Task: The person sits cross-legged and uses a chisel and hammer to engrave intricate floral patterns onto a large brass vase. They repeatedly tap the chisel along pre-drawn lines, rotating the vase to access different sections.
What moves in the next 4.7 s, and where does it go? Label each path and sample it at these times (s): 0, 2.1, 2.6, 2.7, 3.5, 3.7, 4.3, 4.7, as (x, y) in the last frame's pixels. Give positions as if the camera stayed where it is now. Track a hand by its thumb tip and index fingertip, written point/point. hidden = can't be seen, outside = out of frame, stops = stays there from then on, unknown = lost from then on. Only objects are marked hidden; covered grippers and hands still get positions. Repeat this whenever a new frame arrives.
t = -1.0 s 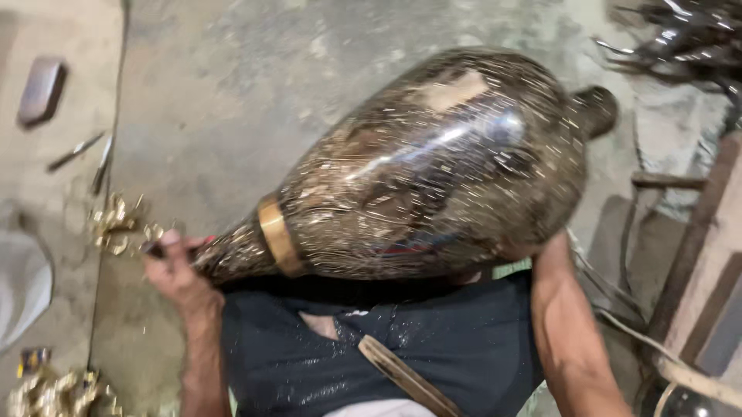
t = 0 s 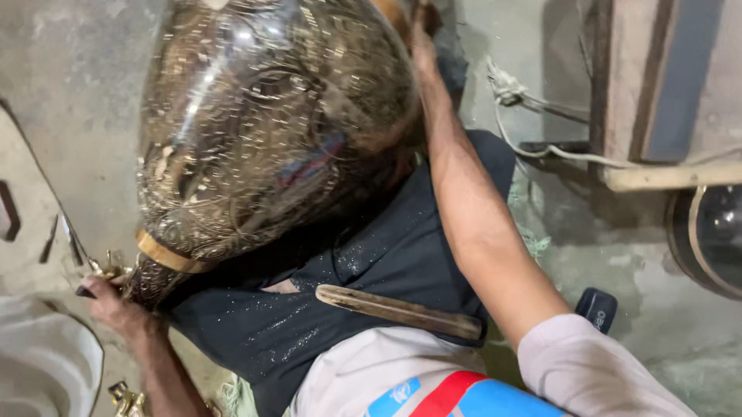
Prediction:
large engraved brass vase: (267, 133) (260, 162) (270, 149) (264, 146) (235, 154) (238, 156) (224, 155) (224, 155)
small dark-handled chisel: (88, 290) hidden (76, 260) (72, 257) (6, 324) (9, 333) outside outside
left hand: (87, 282)/(108, 271) (110, 232)/(120, 242) (115, 230)/(113, 239) (111, 231)/(99, 238) (113, 261)/(109, 275) (120, 269)/(122, 287) outside outside
right hand: outside (281, 197)/(292, 194) (267, 198)/(271, 193) (269, 200)/(272, 194) (237, 299)/(230, 281) (273, 322)/(256, 312) (380, 233)/(369, 228) (372, 240)/(363, 233)

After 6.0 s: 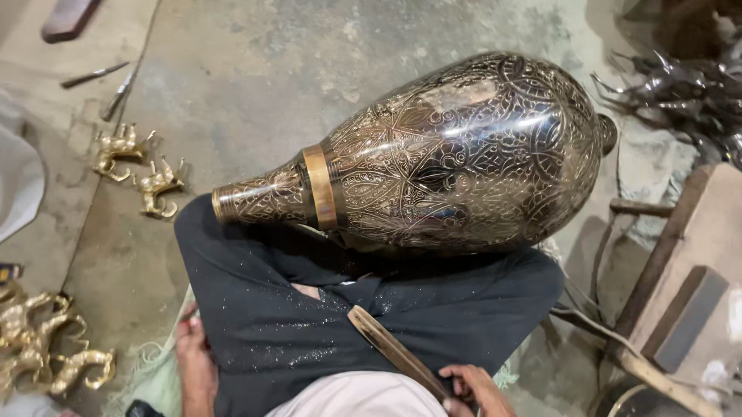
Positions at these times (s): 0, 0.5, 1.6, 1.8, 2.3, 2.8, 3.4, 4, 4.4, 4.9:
flat wooden hammer stick: (402, 360) (444, 354) (552, 221) (544, 195) (514, 168) (492, 150) (436, 141) (456, 149) (452, 137) (538, 142)
red-handled chisel: (204, 314) (243, 231) (398, 165) (403, 168) (401, 160) (398, 162) hidden hidden (415, 158) (419, 153)
left hand: (195, 320)/(199, 307) (244, 230)/(235, 214) (415, 182)/(402, 149) (420, 180)/(411, 151) (419, 171)/(406, 145) (417, 169)/(401, 152) (419, 170)/(406, 165) (423, 166)/(415, 155) (423, 166)/(416, 155) (426, 170)/(418, 147)
right hand: (447, 400)/(444, 370) outside/(473, 386) (568, 303)/(575, 289) (574, 270)/(588, 257) (601, 225)/(608, 203) (590, 193)/(600, 176) (575, 183)/(585, 168) (578, 182)/(588, 169) (580, 183)/(590, 172) (585, 183)/(598, 174)

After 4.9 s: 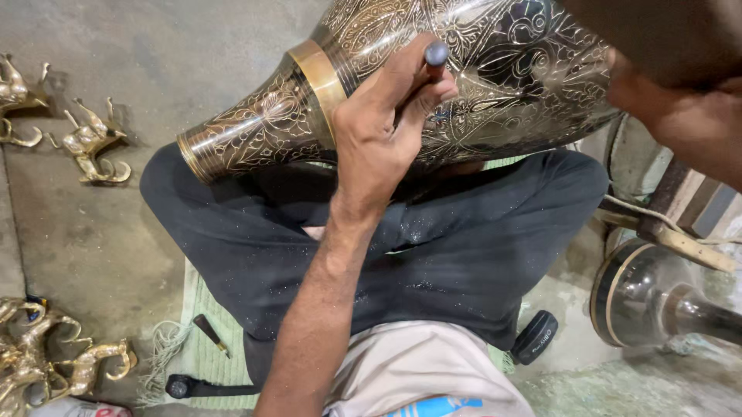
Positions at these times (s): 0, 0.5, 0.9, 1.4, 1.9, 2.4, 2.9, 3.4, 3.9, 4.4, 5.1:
flat wooden hammer stick: (661, 32) (502, 38) (689, 48) (622, 50) (650, 43) (643, 45) (637, 67) (577, 52) (474, 55) (504, 57) (631, 69)
red-handled chisel: (435, 64) (446, 73) (453, 60) (462, 61) (463, 72) (479, 75) (421, 70) (412, 85) hidden hidden (420, 79)
left hand: (445, 88)/(435, 53) (444, 89)/(452, 50) (452, 93)/(451, 45) (457, 95)/(461, 44) (454, 96)/(463, 50) (464, 97)/(479, 51) (438, 86)/(436, 46) (425, 101)/(408, 69) (426, 99)/(418, 80) (433, 99)/(425, 81) (430, 95)/(426, 62)
right hand: (646, 81)/(669, 67) (625, 77)/(644, 64) (631, 78)/(651, 69) (608, 84)/(596, 53) (724, 42)/(665, 45) (690, 49)/(645, 52) (686, 58)/(649, 60) (686, 59)/(655, 61) (658, 73)/(637, 74) (616, 106)/(620, 97) (607, 118)/(620, 94)

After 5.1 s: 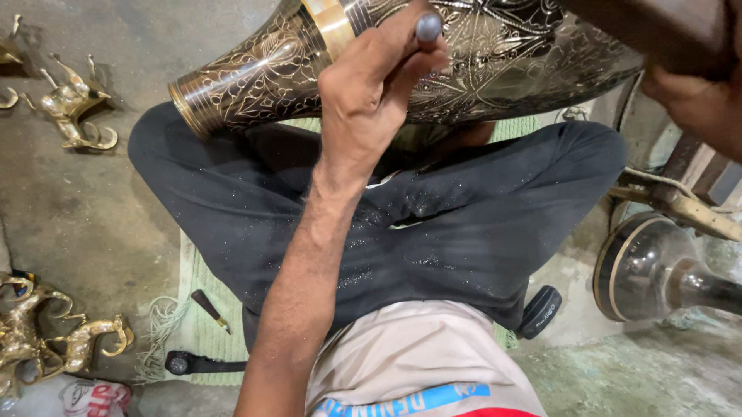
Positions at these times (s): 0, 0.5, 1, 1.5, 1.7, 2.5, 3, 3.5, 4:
flat wooden hammer stick: (655, 29) (668, 42) (662, 42) (673, 50) (641, 53) (651, 67) (553, 50) (664, 92) (703, 110)
red-handled chisel: (427, 35) (426, 33) (427, 36) (436, 37) (441, 38) (464, 49) (465, 58) (475, 69) (485, 75)
left hand: (437, 54)/(435, 13) (436, 55)/(431, 11) (441, 58)/(436, 15) (443, 58)/(441, 18) (443, 61)/(442, 20) (457, 71)/(466, 30) (450, 74)/(475, 45) (456, 85)/(484, 49) (462, 91)/(500, 55)
right hand: (626, 84)/(641, 58) (614, 90)/(630, 61) (596, 93)/(612, 63) (597, 94)/(622, 68) (619, 105)/(639, 73) (608, 95)/(632, 62) (623, 104)/(641, 65) (600, 117)/(620, 88) (592, 124)/(610, 121)

